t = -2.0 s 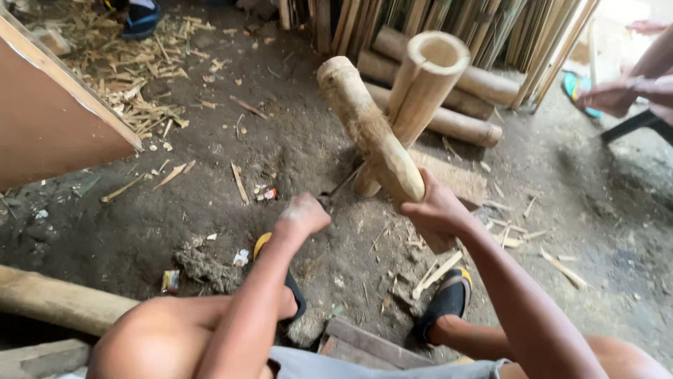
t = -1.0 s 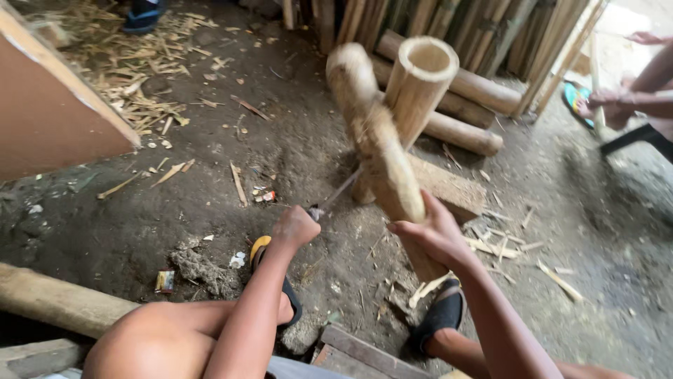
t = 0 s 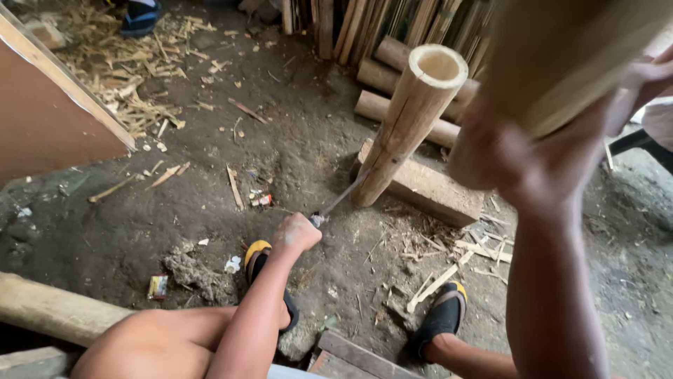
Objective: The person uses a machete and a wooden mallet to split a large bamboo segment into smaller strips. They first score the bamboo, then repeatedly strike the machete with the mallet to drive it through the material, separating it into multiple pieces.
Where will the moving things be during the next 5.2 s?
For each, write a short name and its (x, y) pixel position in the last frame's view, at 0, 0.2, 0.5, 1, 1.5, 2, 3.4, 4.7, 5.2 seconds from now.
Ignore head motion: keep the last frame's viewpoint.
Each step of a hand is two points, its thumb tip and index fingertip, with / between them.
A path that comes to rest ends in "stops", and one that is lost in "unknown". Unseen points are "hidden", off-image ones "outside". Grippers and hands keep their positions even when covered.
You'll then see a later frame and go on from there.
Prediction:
machete: (339, 200) (342, 199) (339, 204) (327, 205) (336, 204) (334, 202) (327, 211) (344, 123) (392, 183)
wooden log mallet: (547, 74) (418, 115) (379, 164) (360, 185) (493, 104) (391, 129) (372, 175) (311, 263) (311, 263)
large hollow bamboo segment: (409, 124) (409, 124) (409, 124) (409, 124) (409, 124) (409, 124) (409, 124) (432, 130) (429, 128)
left hand: (313, 227)/(302, 224) (313, 231)/(305, 227) (311, 233)/(306, 230) (309, 230)/(298, 227) (311, 232)/(303, 231) (308, 229)/(300, 226) (302, 229)/(294, 225) (343, 191)/(332, 195) (375, 261)/(360, 254)
right hand: (491, 135)/(554, 59) (396, 195)/(421, 160) (390, 230)/(405, 197) (376, 245)/(390, 217) (405, 187)/(438, 145) (398, 220)/(413, 181) (373, 244)/(393, 216) (447, 116)/(445, 107) (444, 121)/(462, 74)

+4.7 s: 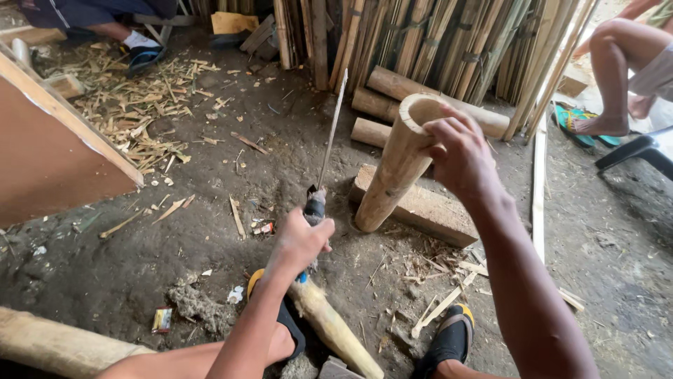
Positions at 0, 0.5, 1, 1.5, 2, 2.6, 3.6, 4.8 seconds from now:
machete: (327, 158) (375, 212) (404, 218) (410, 214) (408, 213) (410, 210) (399, 206) (409, 205)
wooden log mallet: (332, 326) (332, 326) (332, 326) (332, 326) (332, 326) (332, 326) (332, 326) (369, 299)
large hollow bamboo segment: (400, 163) (397, 160) (376, 158) (374, 157) (376, 161) (381, 160) (401, 175) (401, 175)
left hand: (330, 222)/(321, 226) (363, 289)/(349, 283) (379, 307)/(357, 285) (385, 309)/(362, 290) (386, 306)/(363, 288) (386, 306)/(364, 288) (390, 293)/(379, 287) (396, 296)/(385, 292)
right hand: (422, 146)/(418, 137) (419, 150)/(429, 108) (422, 148)/(435, 113) (421, 150)/(434, 114) (420, 150)/(436, 113) (419, 150)/(437, 113) (351, 291)/(348, 294) (360, 351)/(364, 338)

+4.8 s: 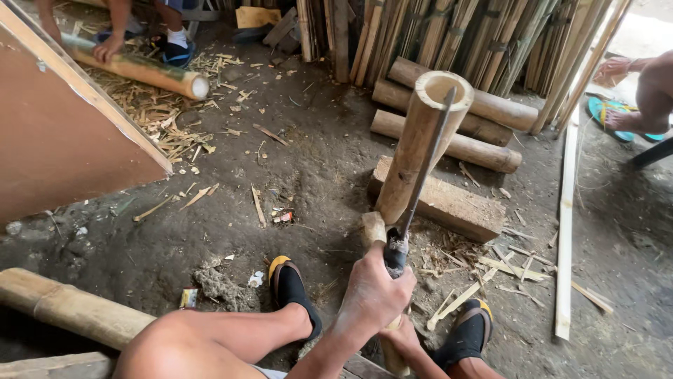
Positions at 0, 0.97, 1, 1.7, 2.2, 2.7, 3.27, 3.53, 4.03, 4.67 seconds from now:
machete: (420, 181) (422, 177) (423, 176) (415, 176) (386, 168) (364, 177) (370, 198) (369, 205) (355, 207) (359, 224)
wooden log mallet: (381, 276) (493, 197) (507, 181) outside (547, 73) (400, 115) (390, 145) (396, 134) (358, 165) (352, 166)
left hand: (404, 268)/(394, 264) (427, 260)/(417, 255) (427, 261)/(417, 257) (417, 253)/(412, 250) (378, 233)/(375, 206) (353, 219)/(341, 230) (356, 236)/(347, 246) (355, 241)/(346, 249) (343, 242)/(338, 251) (348, 254)/(342, 257)
right hand: (372, 328)/(377, 317) (436, 271)/(457, 256) (448, 262)/(469, 246) (588, 89)/outside (515, 185)/(566, 95) (441, 194)/(458, 138) (457, 197)/(482, 150) (422, 207)/(454, 141) (406, 224)/(420, 179) (399, 209)/(429, 167)

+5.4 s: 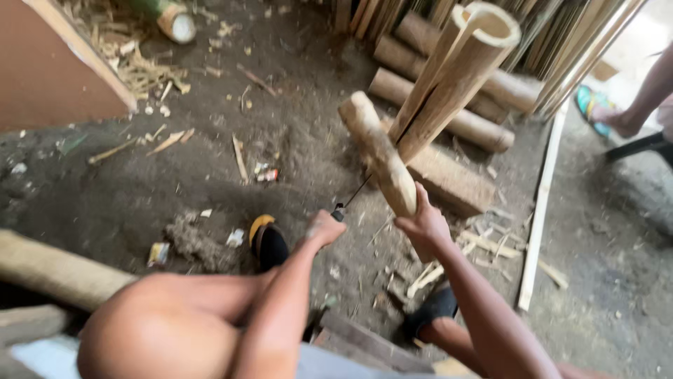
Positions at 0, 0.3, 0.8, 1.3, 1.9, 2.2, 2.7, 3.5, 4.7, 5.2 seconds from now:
machete: (354, 195) (362, 203) (362, 197) (356, 211) (365, 212) (374, 211) (414, 178) (414, 178) (361, 208) (368, 179)
wooden log mallet: (386, 168) (398, 146) (408, 134) (389, 207) (415, 225) (435, 233) stops
large hollow bamboo segment: (445, 86) (445, 86) (445, 86) (445, 86) (445, 86) (445, 86) (472, 80) (467, 84) (463, 72) (465, 110)
pale bamboo strip: hidden hidden hidden (423, 78) (423, 78) (423, 78) (431, 84) (322, 84) (337, 141) (337, 141)
left hand: (346, 226)/(336, 227) (347, 234)/(338, 236) (351, 234)/(343, 237) (348, 243)/(339, 244) (360, 248)/(350, 249) (366, 250)/(352, 246) (455, 99)/(435, 64) (331, 89)/(327, 69) (362, 246)/(350, 238) (377, 215)/(370, 213)
right hand: (412, 206)/(426, 174) (400, 226)/(433, 186) (407, 229)/(443, 190) (402, 265)/(421, 239) (402, 272)/(419, 264) (421, 225)/(453, 219) (488, 43)/(497, 48) (495, 55)/(511, 63) (471, 90)/(503, 51) (480, 87)/(509, 67)

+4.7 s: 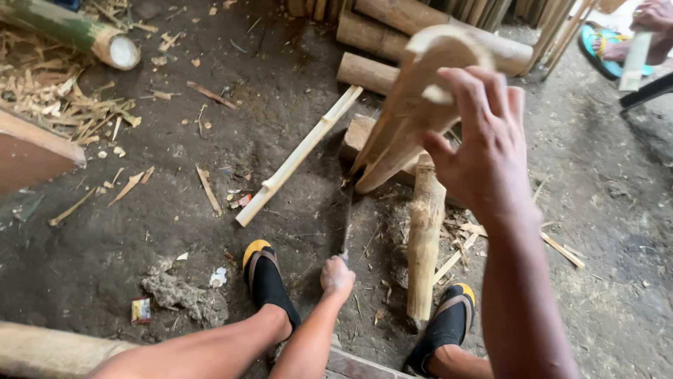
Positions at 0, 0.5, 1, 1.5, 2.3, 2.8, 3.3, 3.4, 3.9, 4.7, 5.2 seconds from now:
machete: (347, 226) (342, 210) (324, 177) (370, 170) (446, 218) (443, 213) (452, 208) stops
wooden log mallet: (425, 237) (425, 237) (425, 237) (425, 237) (425, 237) (425, 237) (425, 237) (425, 237) (425, 237) (425, 237) (449, 223)
large hollow bamboo segment: (410, 111) (419, 156) (425, 170) (429, 170) (426, 172) (434, 171) (431, 176) (432, 178) (434, 183) (451, 201) (451, 201)
left hand: (352, 270)/(340, 262) (356, 250)/(349, 246) (349, 239)/(327, 218) (377, 275)/(356, 250) (422, 335)/(404, 294) (424, 331)/(403, 291) (422, 328)/(405, 288) (421, 329)/(405, 290) (416, 325)/(400, 288) (422, 326)/(403, 283) (427, 327)/(403, 285)
right hand: (420, 137)/(447, 94) (428, 136)/(457, 111) (461, 151)/(482, 121) (455, 160)/(502, 101) (477, 145)/(502, 97) (487, 159)/(569, 97) (480, 144)/(491, 115) (479, 145)/(491, 119) (483, 139)/(487, 120) (423, 256)/(452, 248) (431, 269)/(439, 261)

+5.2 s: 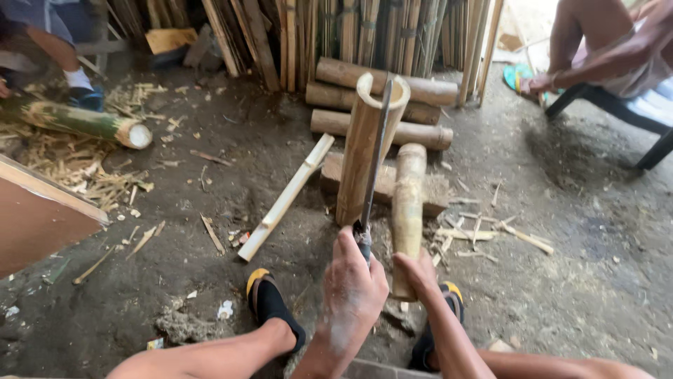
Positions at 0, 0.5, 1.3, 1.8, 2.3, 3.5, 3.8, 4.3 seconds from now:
machete: (374, 174) (373, 174) (346, 205) (347, 202) (341, 199) (332, 234) stops
wooden log mallet: (407, 219) (548, 89) (356, 130) (577, 76) (425, 116) (335, 205) (445, 93) (311, 186)
left hand: (372, 256)/(349, 229) (368, 256)/(348, 233) (346, 231)/(345, 243) (345, 235)/(339, 246) (338, 233)/(329, 241) (332, 245)/(323, 246) (333, 253)/(323, 257) (331, 256)/(322, 261)
right hand: (396, 254)/(405, 250) (466, 170)/(532, 97) (425, 199)/(436, 132) (457, 143)/(497, 86) (443, 180)/(481, 101) (383, 246)/(392, 192) (438, 136)/(469, 66) (371, 245)/(381, 198)

